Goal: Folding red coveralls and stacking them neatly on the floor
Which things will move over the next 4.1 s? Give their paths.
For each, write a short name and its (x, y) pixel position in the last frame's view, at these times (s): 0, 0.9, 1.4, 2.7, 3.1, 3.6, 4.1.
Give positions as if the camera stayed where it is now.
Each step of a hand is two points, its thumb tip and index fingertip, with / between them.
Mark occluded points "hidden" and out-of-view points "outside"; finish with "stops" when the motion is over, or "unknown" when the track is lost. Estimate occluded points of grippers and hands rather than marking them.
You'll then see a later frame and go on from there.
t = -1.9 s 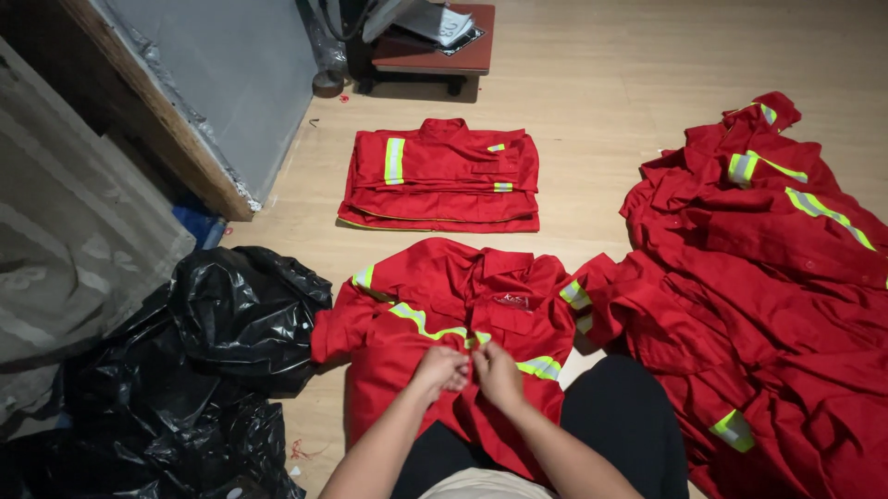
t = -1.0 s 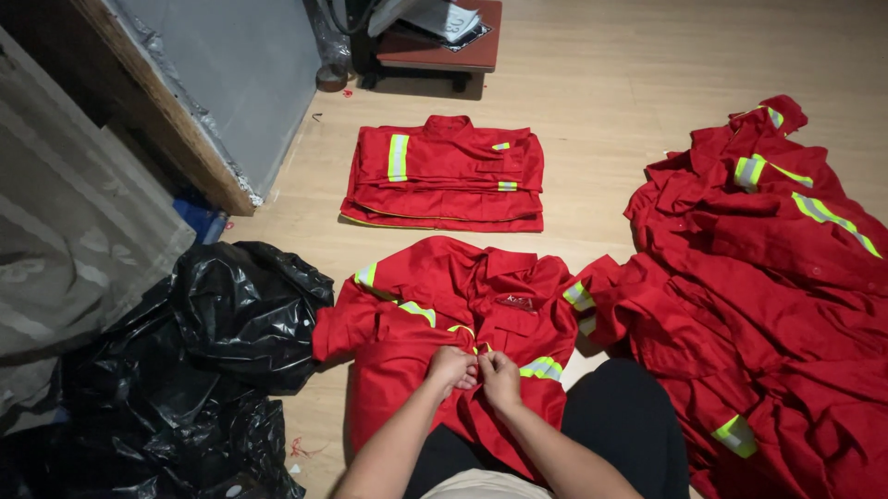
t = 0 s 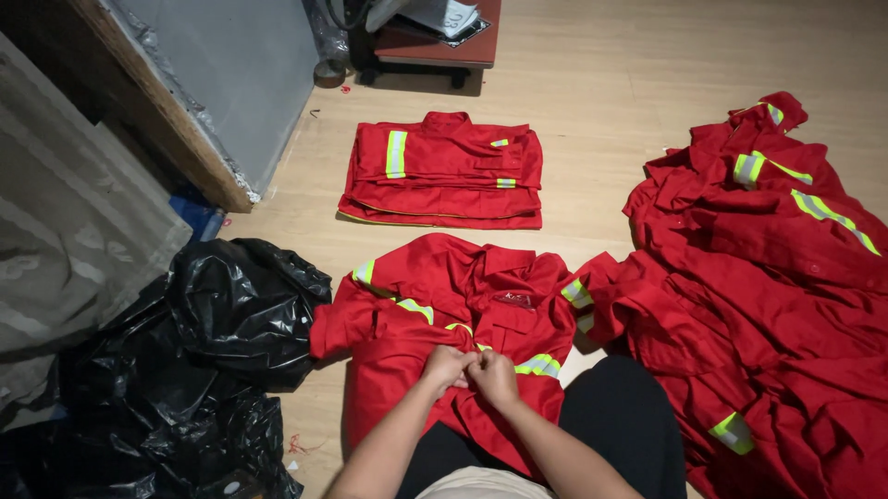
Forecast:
left hand: (477, 354)/(468, 365) (482, 336)/(484, 339) (483, 342)/(485, 344) (482, 346)/(485, 344) (484, 350)/(484, 342) (481, 351)/(484, 342) (487, 359)/(489, 352)
right hand: (473, 361)/(481, 368) (484, 343)/(491, 343) (487, 342)/(486, 345) (487, 342)/(485, 345) (481, 341)/(488, 348) (489, 351)/(493, 353) (493, 360)/(493, 353)

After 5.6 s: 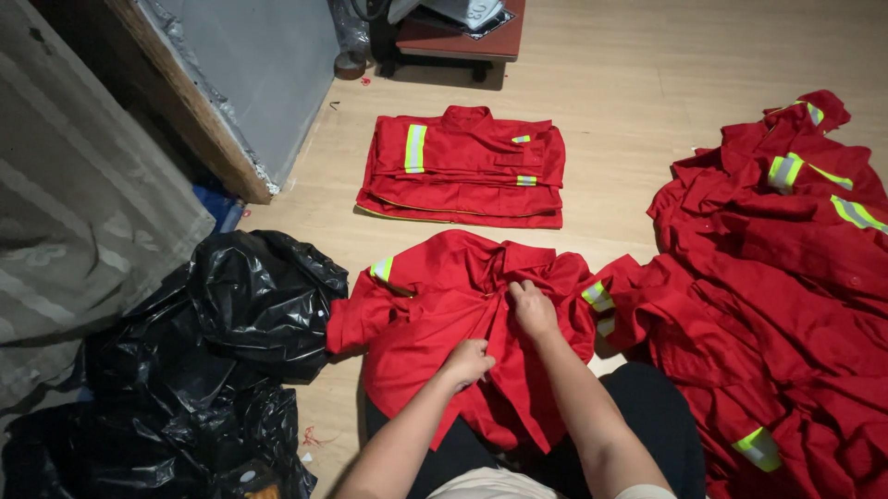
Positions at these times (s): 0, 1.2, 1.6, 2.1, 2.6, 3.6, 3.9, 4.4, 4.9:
left hand: (492, 361)/(493, 356) (483, 360)/(479, 359) (474, 359)/(480, 359) (469, 369)/(465, 364) (474, 367)/(466, 365) (484, 358)/(481, 343) (494, 353)/(486, 354) (480, 348)/(482, 354) (486, 358)/(484, 354)
right hand: (522, 297)/(512, 291) (493, 365)/(503, 370) (484, 356)/(493, 362) (479, 377)/(484, 379) (481, 368)/(488, 371) (492, 350)/(492, 360) (482, 364)/(487, 365) stops

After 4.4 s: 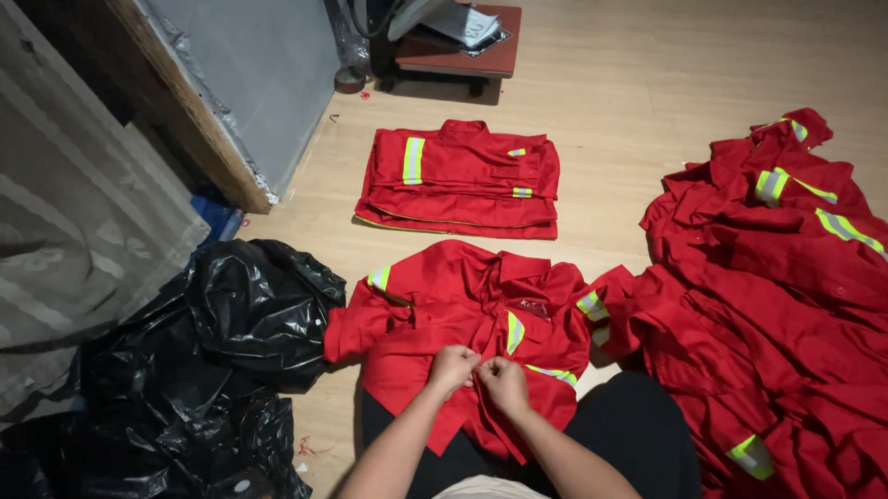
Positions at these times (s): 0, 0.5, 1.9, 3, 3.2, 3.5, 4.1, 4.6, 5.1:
left hand: (478, 356)/(480, 362) (484, 366)/(482, 362) (470, 369)/(464, 348) (473, 372)/(473, 353) (472, 373)/(476, 355) (470, 365)/(469, 345) (480, 363)/(464, 330) (477, 363)/(471, 337) (479, 370)/(474, 340)

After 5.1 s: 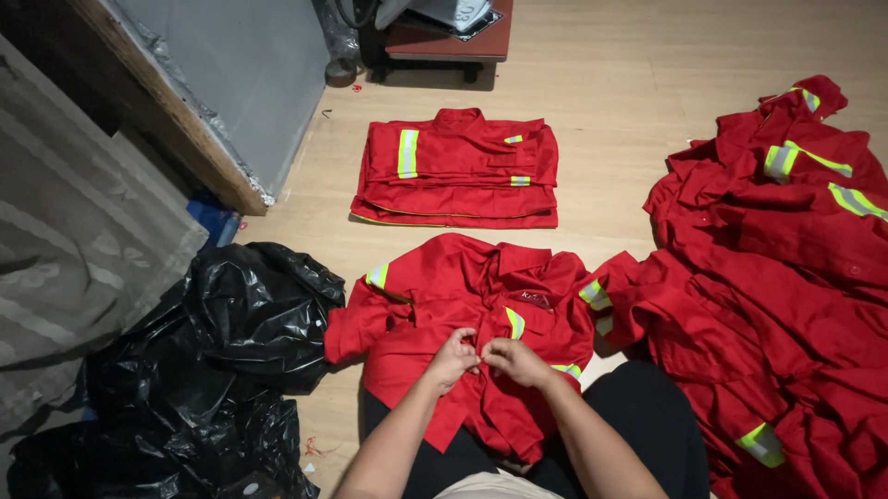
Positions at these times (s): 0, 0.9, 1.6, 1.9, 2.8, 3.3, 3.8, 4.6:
red coverall shirt with reflective stripes and white logo: (473, 317) (472, 318) (471, 319) (471, 317) (483, 336) (483, 335) (495, 339) (504, 297)
left hand: (481, 360)/(475, 330) (479, 365)/(480, 329) (480, 360)/(483, 330) (485, 359)/(479, 327) (471, 310)/(472, 304) (442, 308)/(426, 310) (438, 305)/(430, 318) (369, 214)/(370, 215)
right hand: (482, 358)/(480, 358) (478, 361)/(483, 358) (483, 364)/(484, 358) (482, 364)/(483, 357) (553, 317)/(559, 312) (564, 323)/(571, 327) (625, 307)/(617, 313) (703, 255)/(699, 252)

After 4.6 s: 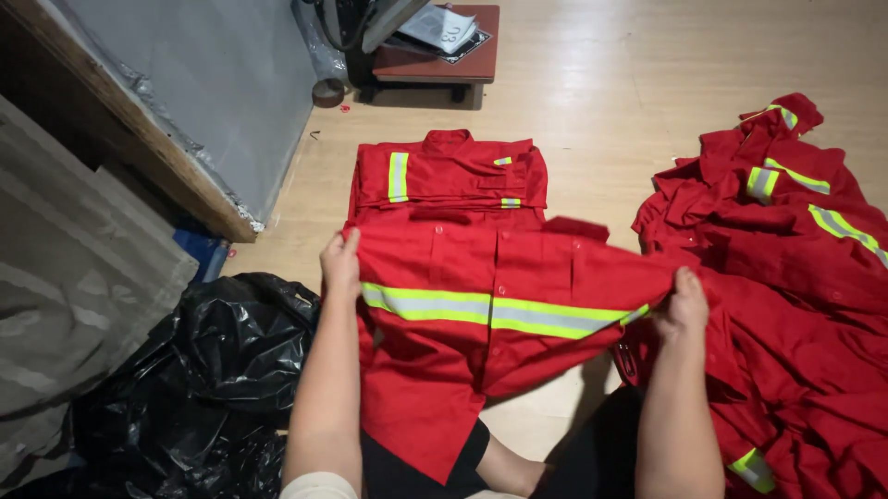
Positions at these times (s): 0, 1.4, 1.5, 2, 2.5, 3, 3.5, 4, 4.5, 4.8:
red coverall shirt with reflective stripes and white logo: (493, 312) (469, 335) (469, 329) (474, 300) (466, 288) (457, 319) (468, 292) (471, 314) (470, 336) (468, 358)
left hand: (354, 230)/(356, 230) (366, 315)/(358, 318) (353, 297)/(348, 301) (317, 256)/(319, 256) (300, 232)/(296, 234) (331, 290)/(332, 294) (330, 280)/(326, 270) (355, 296)/(352, 294) (309, 327)/(316, 340) (332, 317)/(331, 329)
right hand: (687, 265)/(684, 262) (612, 313)/(609, 324) (590, 308)/(600, 318) (642, 248)/(643, 248) (642, 222)/(648, 233) (596, 284)/(600, 288) (610, 281)/(622, 258) (587, 290)/(592, 279) (668, 325)/(638, 335) (598, 331)/(601, 341)

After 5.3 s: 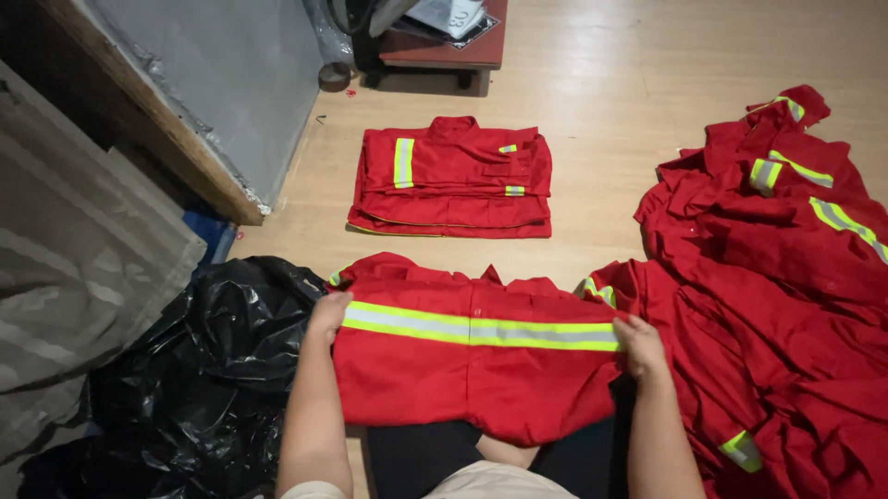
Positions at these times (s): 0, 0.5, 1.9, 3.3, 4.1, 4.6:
red coverall shirt with reflective stripes and white logo: (473, 340) (476, 330) (487, 297) (496, 313) (496, 295) (488, 292)
left hand: (357, 292)/(358, 293) (315, 286)/(323, 285) (376, 327)/(372, 334) (511, 288)/(516, 268) (580, 308)/(575, 274) (557, 287)/(562, 289)
right hand: (612, 318)/(624, 316) (661, 311)/(658, 310) (610, 328)/(619, 333) (653, 328)/(669, 326) (841, 356)/(860, 337) (742, 297)/(747, 283)

